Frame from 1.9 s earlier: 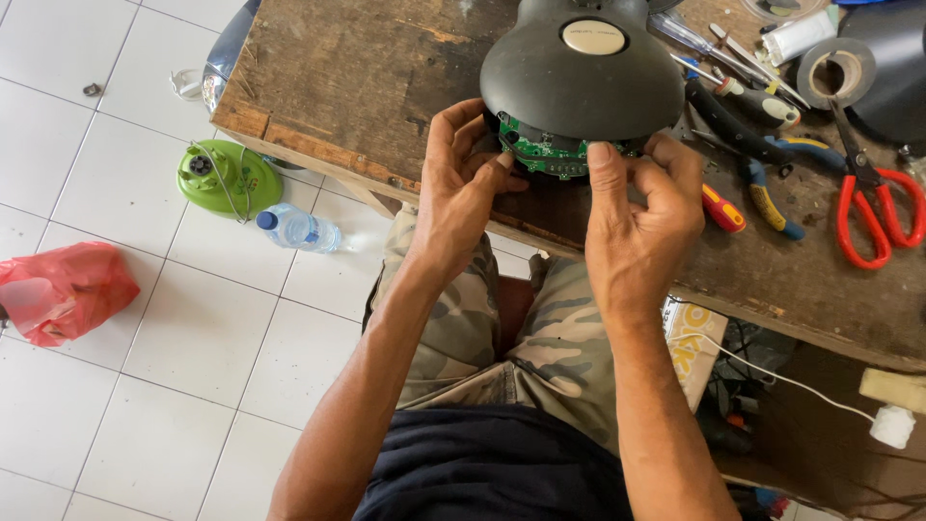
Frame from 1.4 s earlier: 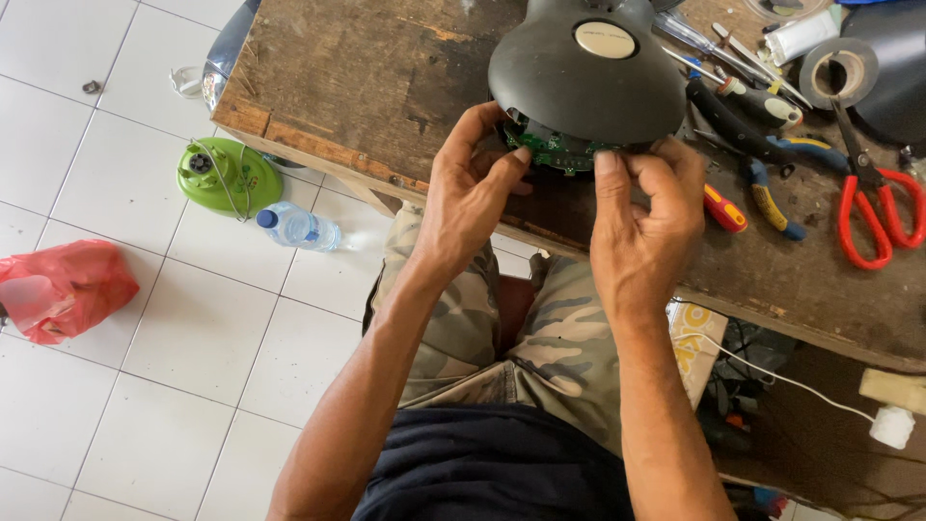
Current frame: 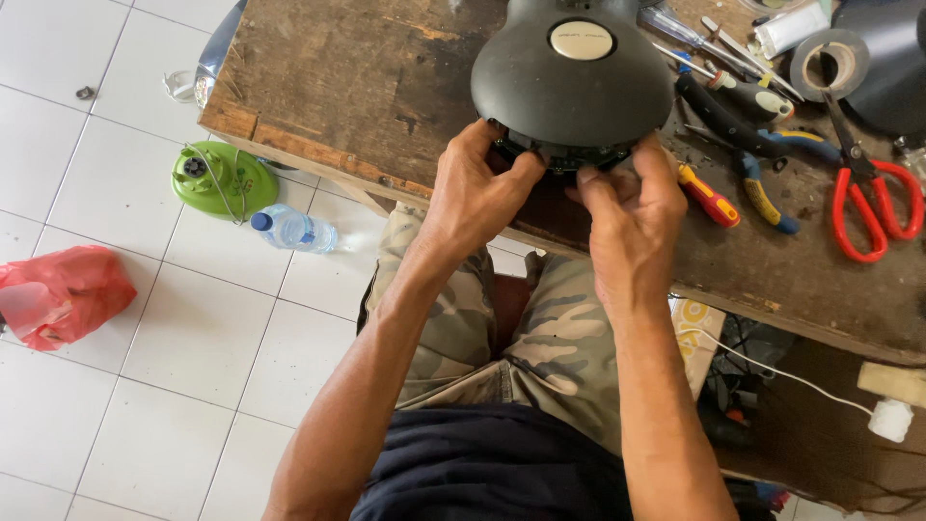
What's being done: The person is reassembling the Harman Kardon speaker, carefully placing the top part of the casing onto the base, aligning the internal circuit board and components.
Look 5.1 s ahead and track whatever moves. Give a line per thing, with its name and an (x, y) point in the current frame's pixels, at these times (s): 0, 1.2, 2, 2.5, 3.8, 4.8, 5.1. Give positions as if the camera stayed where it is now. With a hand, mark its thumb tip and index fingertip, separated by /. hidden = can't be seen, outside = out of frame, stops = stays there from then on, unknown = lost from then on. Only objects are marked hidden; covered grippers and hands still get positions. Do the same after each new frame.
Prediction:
dark grey speaker top casing with silver badge: (573, 72) (590, 36) (596, 26) (590, 66) (588, 79) stops
green circuit board: (564, 159) (567, 114) (574, 108) (565, 151) (539, 152) hidden hidden
left hand: (533, 158)/(523, 160) (548, 125)/(534, 84) (547, 123)/(536, 90) (545, 149)/(529, 118) (545, 155)/(528, 128) (532, 160)/(523, 139) (525, 151)/(518, 133)
right hand: (584, 166)/(611, 125) (640, 84)/(626, 126) (652, 77)/(639, 124) (584, 129)/(608, 116) (584, 154)/(595, 147) (584, 159)/(592, 152) (584, 162)/(594, 150)

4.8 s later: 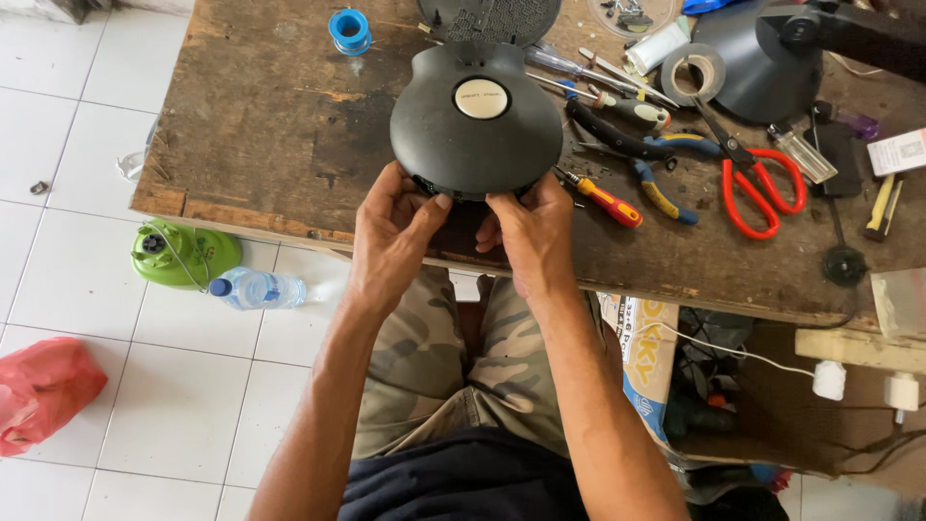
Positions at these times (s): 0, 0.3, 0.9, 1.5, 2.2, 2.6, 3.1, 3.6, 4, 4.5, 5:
dark grey speaker top casing with silver badge: (477, 123) (477, 122) (480, 120) (481, 124) (487, 122) (486, 120) (485, 120) (486, 117) (488, 112) (483, 106) (471, 104)
left hand: (441, 199)/(431, 181) (431, 192)/(424, 177) (425, 182)/(423, 180) (425, 185)/(417, 190) (392, 180)/(387, 174) (400, 184)/(405, 162) (418, 177)/(400, 160) (411, 183)/(411, 168) (426, 171)/(425, 166) (422, 163)/(419, 159) (423, 172)/(415, 164)
right hand: (491, 190)/(497, 183) (492, 193)/(499, 181) (496, 194)/(503, 181) (499, 194)/(505, 183) (509, 193)/(514, 177) (510, 195)/(513, 178) (509, 194)/(512, 178) (508, 190)/(510, 176) (510, 182)/(510, 173) (509, 174)/(509, 166) (475, 172)/(484, 166)

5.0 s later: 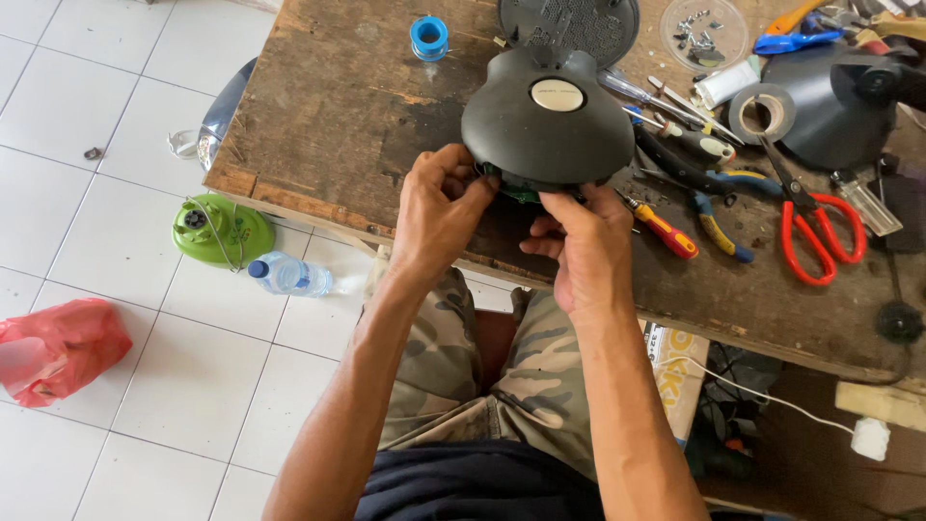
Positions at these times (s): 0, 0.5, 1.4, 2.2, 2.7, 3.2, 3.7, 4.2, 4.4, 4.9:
left hand: (491, 181)/(484, 172) (494, 185)/(492, 167) (480, 170)/(476, 161) (485, 160)/(480, 159) (489, 168)/(481, 171) (473, 177)/(469, 164) (474, 186)/(469, 166) (479, 174)/(475, 165) stops
right hand: (543, 186)/(550, 182) (553, 164)/(555, 171) (551, 159)/(553, 170) (549, 159)/(551, 167) (553, 178)/(557, 178) (557, 178)/(560, 178) (555, 170)/(558, 173) stops

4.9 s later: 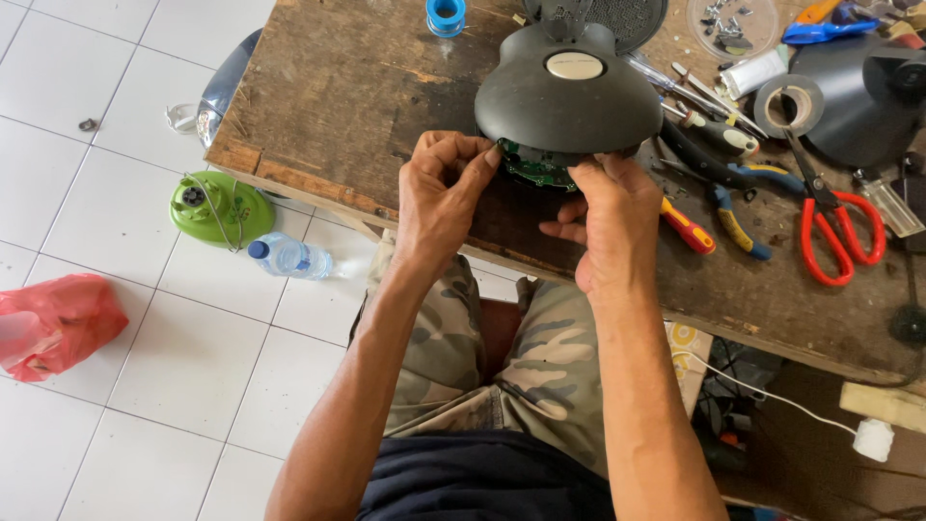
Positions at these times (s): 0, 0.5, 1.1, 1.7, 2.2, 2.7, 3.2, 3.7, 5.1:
dark grey speaker top casing with silver badge: (567, 91) (565, 96) (568, 105) (566, 100) (568, 104) (569, 99) (564, 99) (563, 84) (556, 74)
green circuit board: (540, 169) (536, 174) (541, 182) (541, 180) (548, 182) (549, 174) (547, 173) (556, 155) (546, 142)
left hand: (497, 149)/(494, 148) (493, 154)/(490, 152) (496, 160)/(493, 158) (495, 158)/(494, 158) (513, 156)/(507, 164) (542, 194)/(514, 160) (534, 186)/(512, 152) (530, 172)/(509, 150) (525, 160)/(509, 137)
right hand: (571, 156)/(575, 156) (569, 162)/(574, 160) (573, 174)/(576, 169) (576, 173)/(578, 175) (580, 177)/(578, 179) (580, 172)/(578, 174) (562, 182)/(566, 166) (629, 170)/(671, 122) (595, 130)/(636, 70)

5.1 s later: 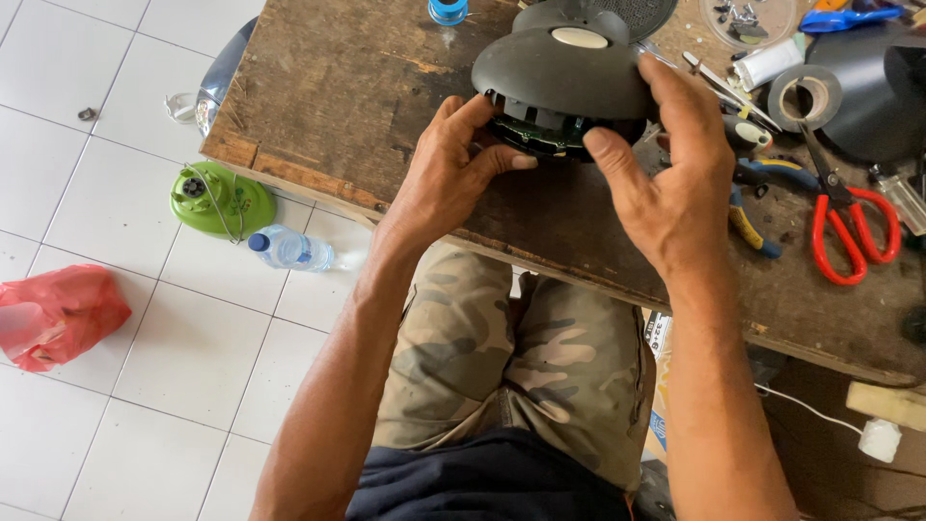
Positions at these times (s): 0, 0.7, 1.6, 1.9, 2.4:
dark grey speaker top casing with silver badge: (563, 65) (569, 61) (576, 48) (579, 45) (581, 71)
green circuit board: (551, 136) (556, 128) (565, 122) (568, 121) (558, 147)
left hand: (529, 155)/(514, 131) (534, 148)/(514, 126) (538, 142)/(533, 101) (540, 143)/(537, 96) (545, 162)/(529, 129)
right hand: (603, 125)/(648, 61) (620, 119)/(653, 62) (639, 99)/(668, 55) (643, 96)/(671, 55) (602, 122)/(642, 60)

